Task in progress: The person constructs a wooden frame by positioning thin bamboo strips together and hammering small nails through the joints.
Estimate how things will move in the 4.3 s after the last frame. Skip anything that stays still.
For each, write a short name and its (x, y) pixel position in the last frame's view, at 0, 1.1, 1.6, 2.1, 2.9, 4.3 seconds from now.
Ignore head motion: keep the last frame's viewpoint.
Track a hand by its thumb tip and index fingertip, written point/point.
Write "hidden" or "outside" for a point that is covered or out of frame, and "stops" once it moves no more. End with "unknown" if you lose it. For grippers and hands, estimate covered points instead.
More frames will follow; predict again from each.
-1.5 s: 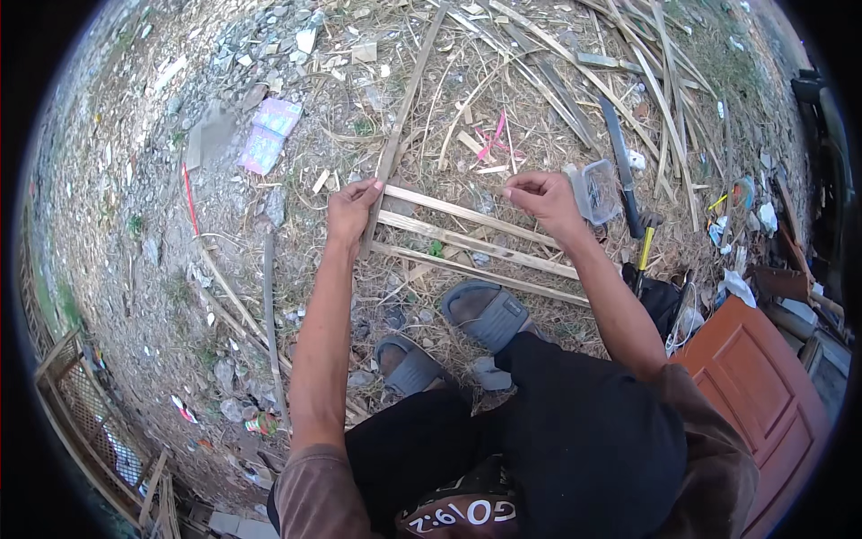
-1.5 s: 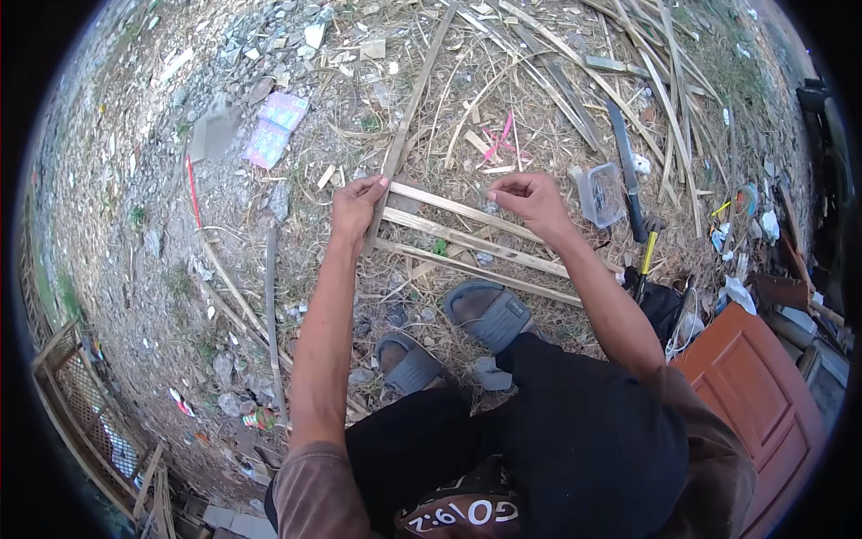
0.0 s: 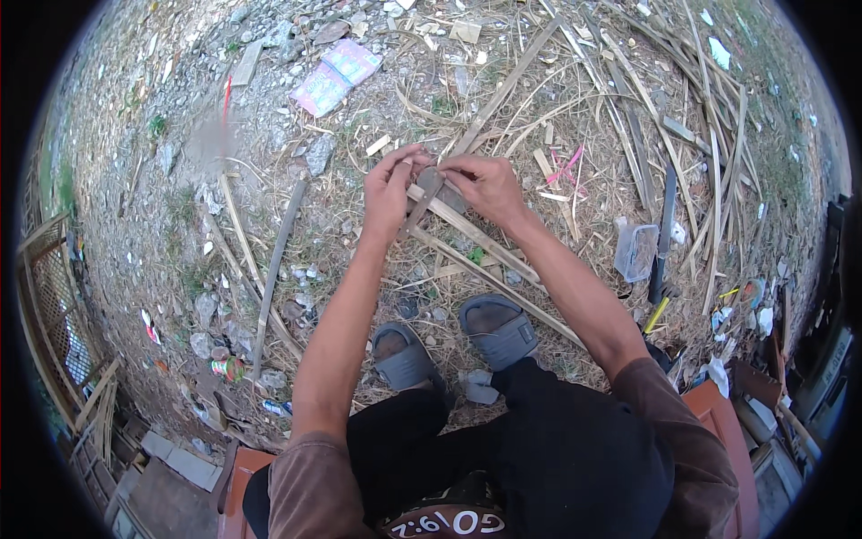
left hand: (418, 164)/(418, 146) (409, 227)/(431, 204) (422, 213)/(439, 186) (435, 195)/(452, 162) (434, 196)/(446, 157) (425, 170)/(421, 162)
right hand: (445, 175)/(443, 166) (449, 176)/(446, 167) (450, 173)/(446, 164) (456, 168)/(452, 160) (454, 171)/(449, 161) (627, 263)/(636, 251)

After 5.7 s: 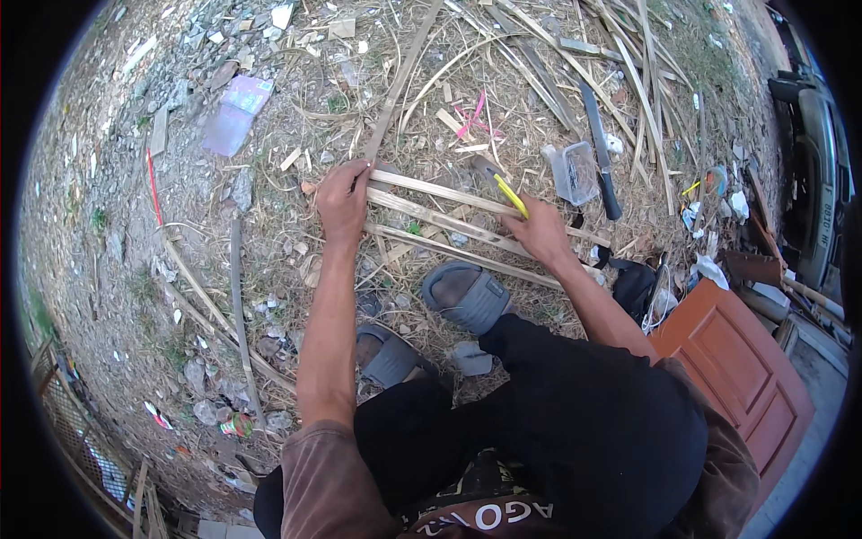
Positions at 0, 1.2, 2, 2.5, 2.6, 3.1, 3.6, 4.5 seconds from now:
yellow-handled claw hammer: (515, 201) (505, 216) (498, 208) (494, 206) (493, 209) (493, 203) (509, 204) (507, 204)
pale thin bamboo strip: (482, 203) (487, 220) (485, 217) (473, 214) (474, 216) (467, 207) (488, 208) (483, 208)
right hand: (503, 219)/(516, 204) (494, 232)/(505, 227) (492, 224)/(501, 221) (492, 223)/(497, 219) (493, 224)/(497, 219) (495, 219)/(498, 214) (498, 217)/(501, 202) (499, 219)/(510, 213)

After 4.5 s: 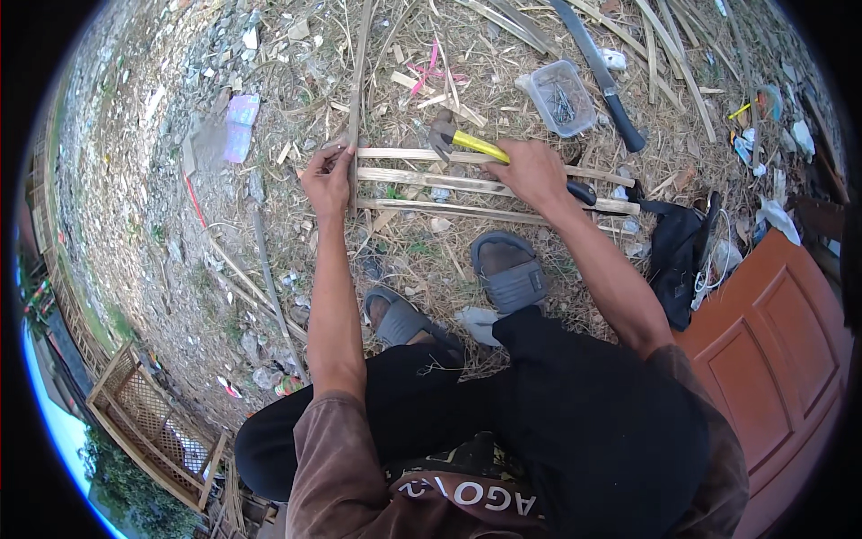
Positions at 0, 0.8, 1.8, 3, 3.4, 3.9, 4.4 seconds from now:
yellow-handled claw hammer: (489, 150) (486, 151) (488, 142) (451, 134) (399, 132) (381, 141) (382, 146)
pale thin bamboo strip: (482, 159) (483, 156) (483, 155) (475, 153) (439, 151) (421, 146) (416, 147)
right hand: (489, 168)/(504, 160) (488, 163)/(499, 156) (488, 155)/(488, 140) (452, 153)/(452, 144) (414, 146)/(411, 130) (395, 156)/(387, 133) (395, 156)/(387, 133)

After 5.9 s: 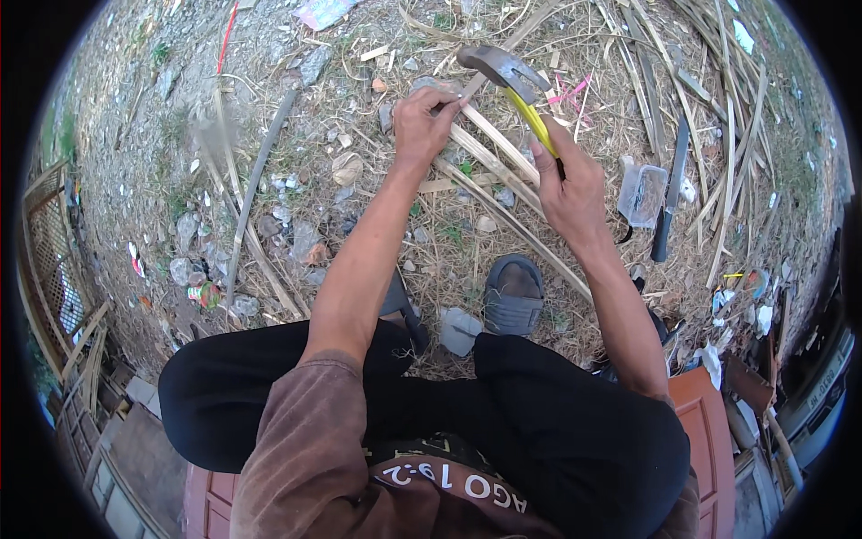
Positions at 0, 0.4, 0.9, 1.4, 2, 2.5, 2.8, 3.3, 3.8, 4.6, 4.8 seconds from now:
yellow-handled claw hammer: (536, 124) (511, 131) (535, 133) (560, 156) (569, 192) (577, 189) (570, 183) (560, 187) (531, 234) (641, 294) (642, 291)
pale thin bamboo strip: (529, 171) (517, 161) (527, 170) (536, 181) (544, 191) (553, 195) (550, 192) (566, 203) stops
black bag with strap: (657, 326) (657, 326) (657, 326) (657, 326) (657, 326) (657, 326) (657, 326) (657, 326) (657, 326) (657, 326) (650, 369)
left hand: (462, 103)/(455, 98) (465, 106)/(458, 100) (462, 103)/(455, 99) (466, 108)/(455, 95) (450, 120)/(442, 105) (450, 123)/(442, 107) (449, 123)/(442, 97) (438, 116)/(432, 83) stops
right hand: (530, 147)/(534, 121) (518, 150)/(523, 127) (523, 149)/(529, 127) (547, 187)/(564, 179) (560, 216)/(576, 210) (565, 215)/(582, 206) (562, 212)/(578, 202) (558, 213)/(572, 204) (535, 254)/(543, 248) (621, 294)/(618, 302) (619, 290)/(621, 295)

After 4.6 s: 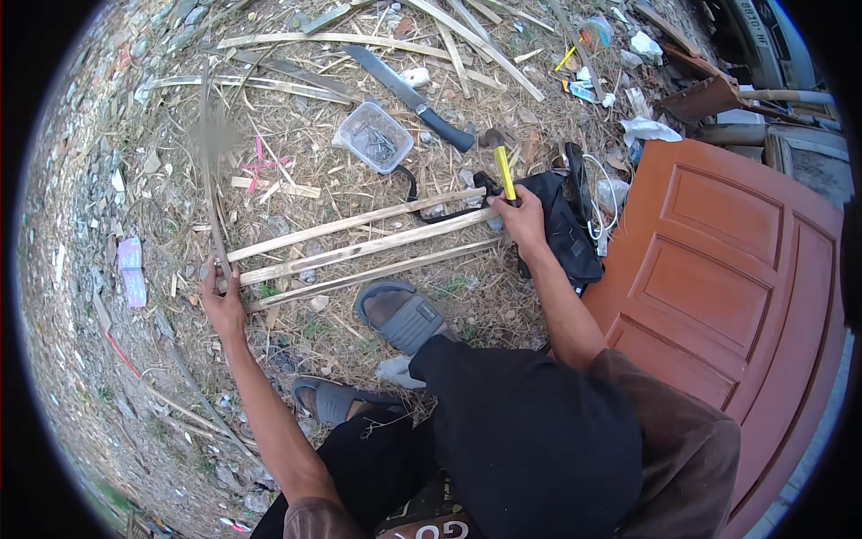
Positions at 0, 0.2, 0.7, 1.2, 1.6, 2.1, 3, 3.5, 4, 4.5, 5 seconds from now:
yellow-handled claw hammer: (505, 177) (505, 172) (563, 109) (634, 105) (644, 96) (487, 171) (516, 171) stops
black bag with strap: (563, 226) (563, 227) (542, 221) (557, 223) (563, 220) (551, 212) stops
right hand: (490, 199)/(498, 204) (487, 196)/(496, 196) (544, 130)/(550, 130) (613, 116)/(617, 118) (624, 109)/(629, 113) (481, 185)/(494, 186) (491, 186)/(497, 185) (496, 180)/(498, 184) (492, 182)/(500, 186) stops

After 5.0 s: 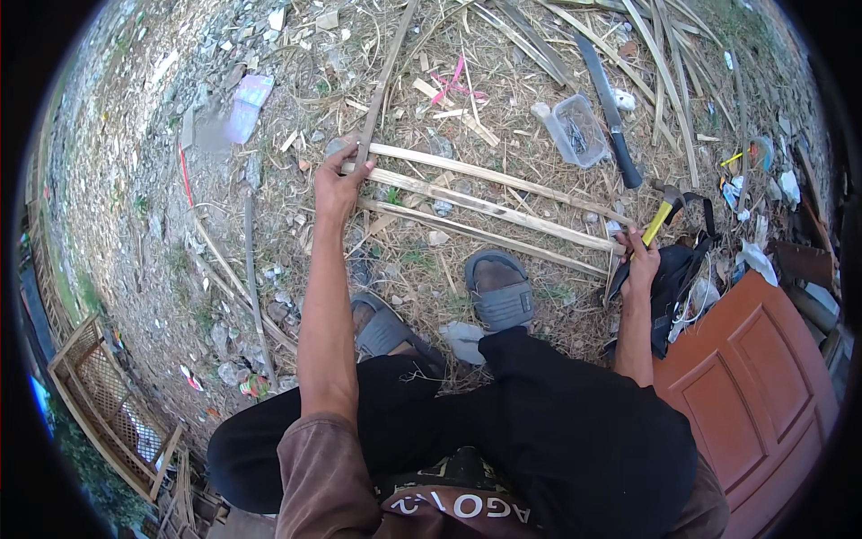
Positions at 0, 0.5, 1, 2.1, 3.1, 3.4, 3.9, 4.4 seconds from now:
yellow-handled claw hammer: (653, 228) (653, 226) (650, 224) (555, 194) (513, 187) (423, 156) (394, 146) (412, 156)
pale thin bamboo strip: (506, 179) (505, 180) (495, 178) (443, 161) stops
left hand: (372, 163)/(357, 148) (355, 159)/(352, 147) (349, 160)/(346, 139) (371, 163)/(367, 147) (364, 165)/(357, 149) (371, 168)/(364, 155) stops
right hand: (632, 229)/(635, 233) (631, 228)/(635, 232) (630, 226)/(630, 228) (549, 209)/(563, 195) (514, 203)/(518, 183) (435, 172)/(436, 155) (403, 163)/(401, 140) (423, 167)/(424, 147)

